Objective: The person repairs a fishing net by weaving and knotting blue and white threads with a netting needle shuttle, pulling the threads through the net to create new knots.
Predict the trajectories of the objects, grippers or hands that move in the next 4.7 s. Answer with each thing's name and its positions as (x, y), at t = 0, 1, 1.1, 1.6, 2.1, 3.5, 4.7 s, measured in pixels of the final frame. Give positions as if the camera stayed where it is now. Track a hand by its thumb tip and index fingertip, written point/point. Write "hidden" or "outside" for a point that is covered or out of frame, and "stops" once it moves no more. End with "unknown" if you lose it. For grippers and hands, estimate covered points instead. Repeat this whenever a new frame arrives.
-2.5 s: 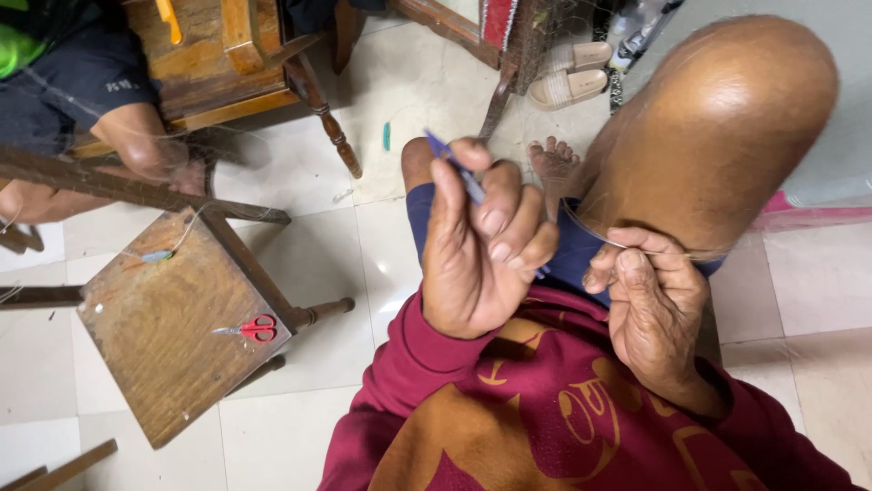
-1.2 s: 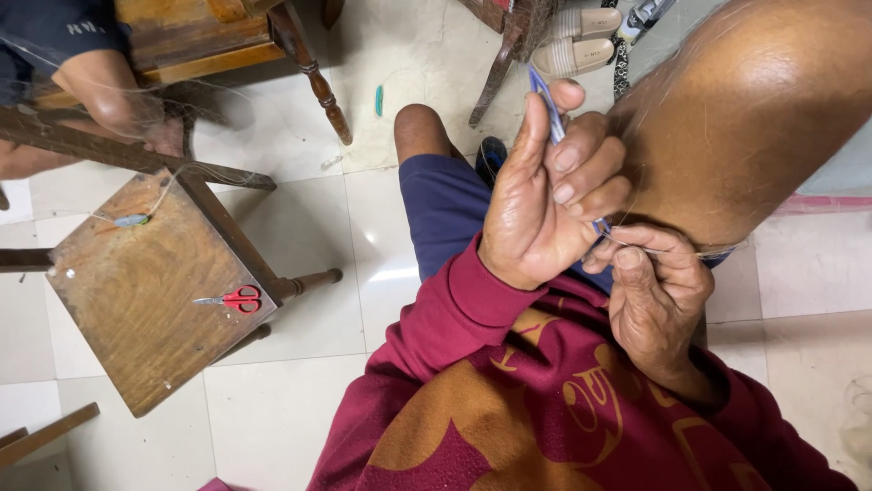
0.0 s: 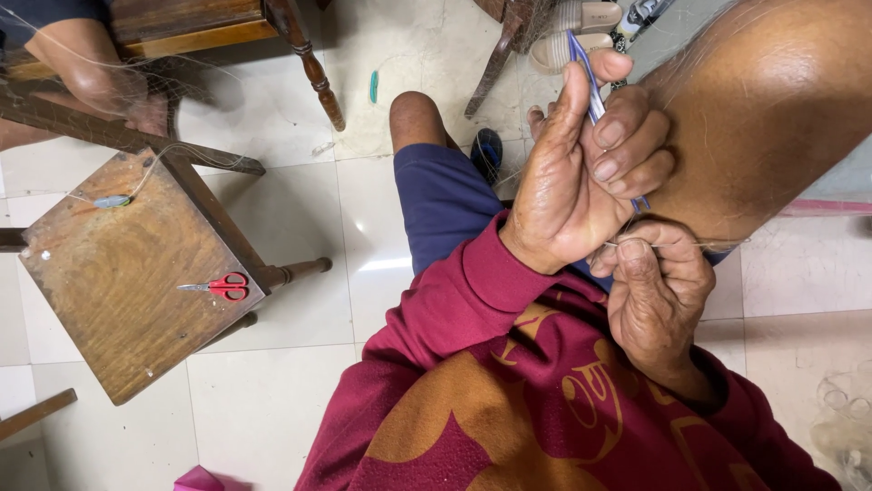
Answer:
blue netting needle shuttle: (604, 125) (594, 96) (589, 86) (573, 74) (550, 80) (437, 98) (556, 165)
clear nylon fishing net: (661, 211) (646, 214) (646, 214) (629, 216) (628, 215) (632, 215) (663, 215)
left hand: (566, 70)/(612, 66) (559, 42)/(604, 35) (559, 38)/(585, 36) outside/(534, 52) (470, 2)/(498, 56) (372, 59)/(420, 57) (559, 179)/(572, 163)
right hand: (631, 252)/(625, 246) (636, 257)/(633, 254) (637, 259)/(633, 256) (636, 261)/(632, 257) (634, 261)/(629, 256) (646, 258)/(639, 256) (712, 260)/(701, 256)

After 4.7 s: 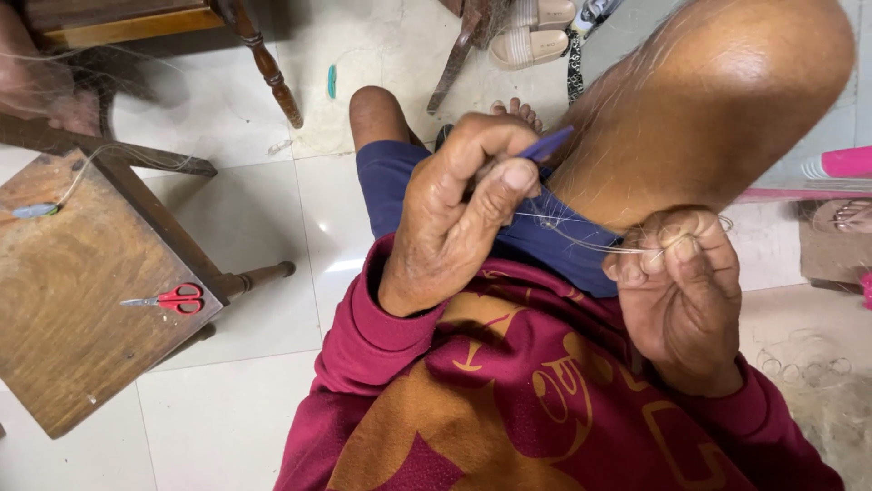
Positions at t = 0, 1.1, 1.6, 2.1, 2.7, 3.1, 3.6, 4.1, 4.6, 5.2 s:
blue netting needle shuttle: (525, 157) (529, 175) (583, 220) (595, 234) (598, 220) (599, 201) (611, 217) (639, 247) (651, 290) (667, 397)
clear nylon fishing net: (634, 205) (648, 205) (643, 205) (642, 208) (640, 206) (647, 207) (647, 206) (650, 191) (635, 194) (626, 203)
left hand: (529, 172)/(541, 155) (545, 192)/(554, 160) (592, 228)/(601, 207) (591, 239)/(598, 234) (592, 219)/(606, 216) (608, 203)/(613, 205) (628, 243)/(617, 231) (632, 220)/(660, 245) (689, 299)/(700, 319) (693, 405)/(716, 418)
right hand: (682, 248)/(671, 244) (693, 244)/(680, 243) (692, 244)/(675, 242) (680, 252)/(668, 253) (671, 254)/(663, 251) (666, 253)/(659, 253) (662, 252)/(653, 246) (658, 256)/(649, 243) (647, 259)/(637, 248) (648, 247)/(639, 253)

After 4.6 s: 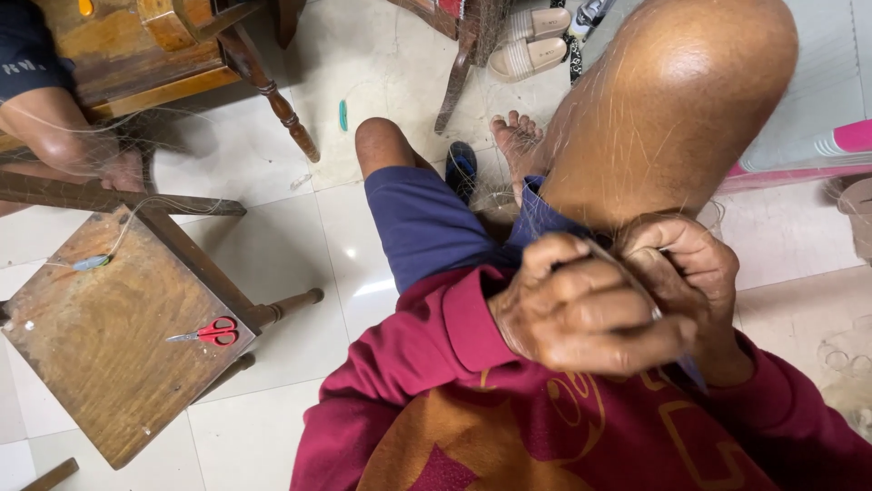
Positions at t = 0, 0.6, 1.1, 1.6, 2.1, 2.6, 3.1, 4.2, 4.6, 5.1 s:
blue netting needle shuttle: (640, 300) (663, 408) (610, 317) (556, 270) (527, 256) (576, 248) (570, 283) (631, 283) (638, 288) (642, 244)
left hand: (680, 308)/(689, 328) (690, 415)/(710, 429) (610, 320)/(614, 297) (529, 267)/(536, 241) (500, 246)/(505, 228) (580, 258)/(583, 232) (571, 278)/(577, 254) (588, 292)/(584, 275) (585, 288)/(615, 256) (620, 265)/(633, 245)
right hand: (640, 269)/(629, 258) (638, 257)/(630, 263) (644, 258)/(638, 254) (640, 258)/(635, 253) (643, 256)/(635, 254) (643, 258)/(636, 254) (637, 259)/(634, 255) (636, 254)/(637, 254) (634, 260)/(632, 254) (620, 260)/(620, 254)

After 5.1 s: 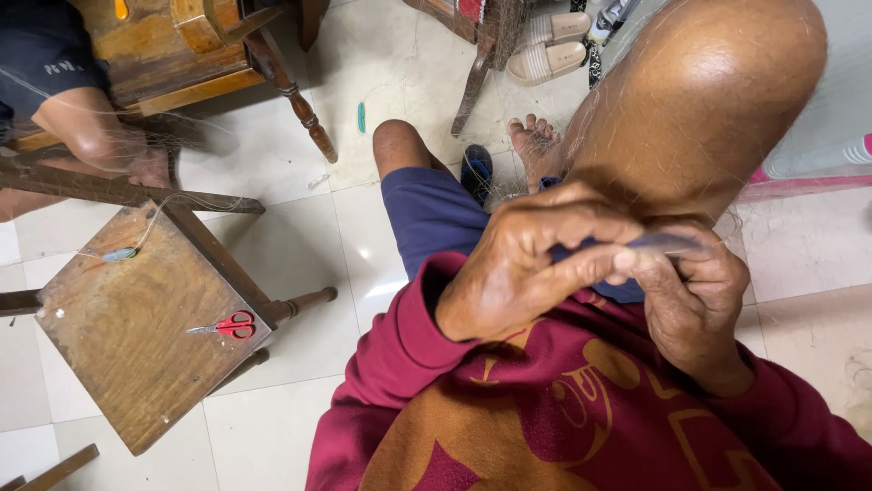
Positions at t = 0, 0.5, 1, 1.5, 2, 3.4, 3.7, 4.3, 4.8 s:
blue netting needle shuttle: (647, 245) (690, 178) (696, 171) (658, 211) (657, 251) (562, 325) (542, 324) (539, 315) (557, 316)
clear nylon fishing net: (634, 191) (646, 188) (646, 187) (643, 186) (628, 201) (612, 198) (613, 198) (609, 195) (606, 194)
left hand: (624, 267)/(638, 247) (650, 214)/(666, 197) (645, 223)/(663, 204) (629, 248)/(643, 231) (609, 268)/(615, 249) (540, 346)/(564, 311) (518, 338)/(542, 310) (525, 322)/(523, 309) (560, 315)/(566, 307)
right hand: (630, 261)/(629, 255) (640, 256)/(633, 251) (641, 259)/(640, 247) (643, 255)/(639, 247) (634, 258)/(628, 269) (636, 242)/(626, 234) (637, 238)/(626, 230) (636, 235)/(628, 234) (630, 235)/(621, 236)

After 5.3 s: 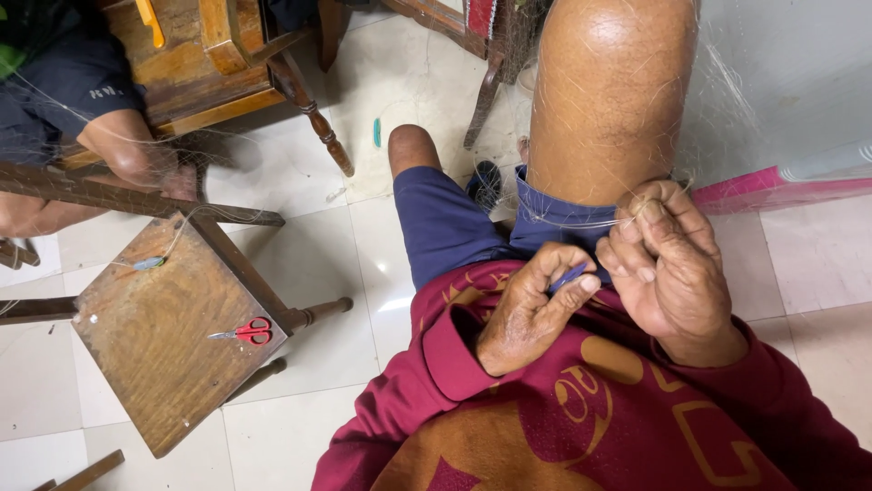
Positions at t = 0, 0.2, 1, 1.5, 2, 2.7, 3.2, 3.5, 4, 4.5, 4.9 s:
blue netting needle shuttle: (570, 278) (566, 293) (573, 350) (597, 349) (572, 332) (536, 365) (522, 310) (516, 307) (489, 285) (473, 268) (468, 286)
left hand: (593, 287)/(591, 273) (590, 303)/(594, 299) (604, 339)/(606, 335) (616, 360)/(624, 356) (591, 338)/(590, 332) (548, 372)/(553, 361) (538, 312)/(533, 315) (530, 304)/(524, 313) (508, 288)/(517, 281) (492, 271)/(505, 260) (482, 291)/(495, 285)

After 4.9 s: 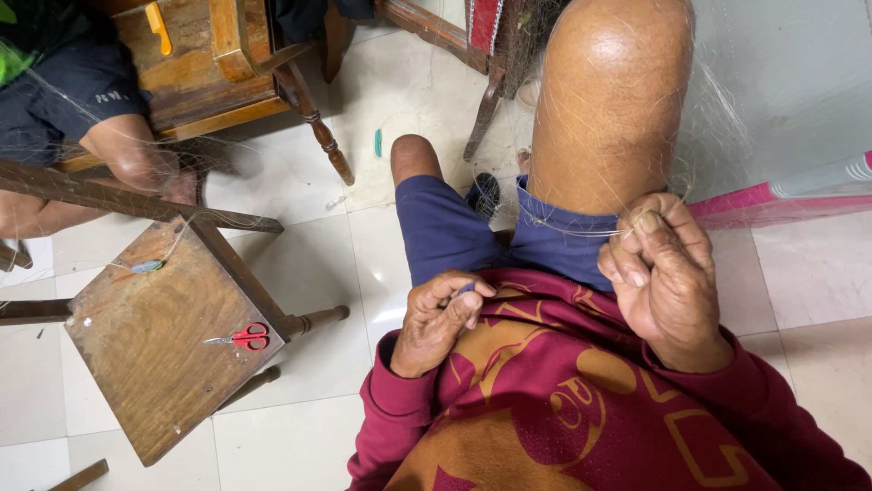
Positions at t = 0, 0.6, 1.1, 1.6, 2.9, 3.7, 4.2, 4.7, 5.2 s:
blue netting needle shuttle: (461, 292) (533, 362) (517, 251) (557, 276) (575, 335) (502, 319) (502, 346) (533, 369) (543, 364)
clear nylon fishing net: (617, 187) (617, 184) (610, 185) (609, 190) (610, 187) (609, 194) (618, 197) (613, 201) (601, 206)
left hand: (474, 297)/(487, 291) (541, 366)/(554, 355) (536, 251)/(547, 238) (604, 269)/(589, 249) (575, 309)/(578, 320) (529, 314)/(536, 310) (526, 344)/(534, 341) (548, 371)/(551, 364) (555, 358)/(560, 359)
right hand: (652, 223)/(644, 223) (653, 214)/(647, 213) (641, 220)/(635, 218) (641, 223)/(634, 221) (642, 218)/(639, 216) (629, 239)/(627, 227) (631, 236)/(630, 229) (628, 238)/(629, 229) (643, 237)/(642, 226)

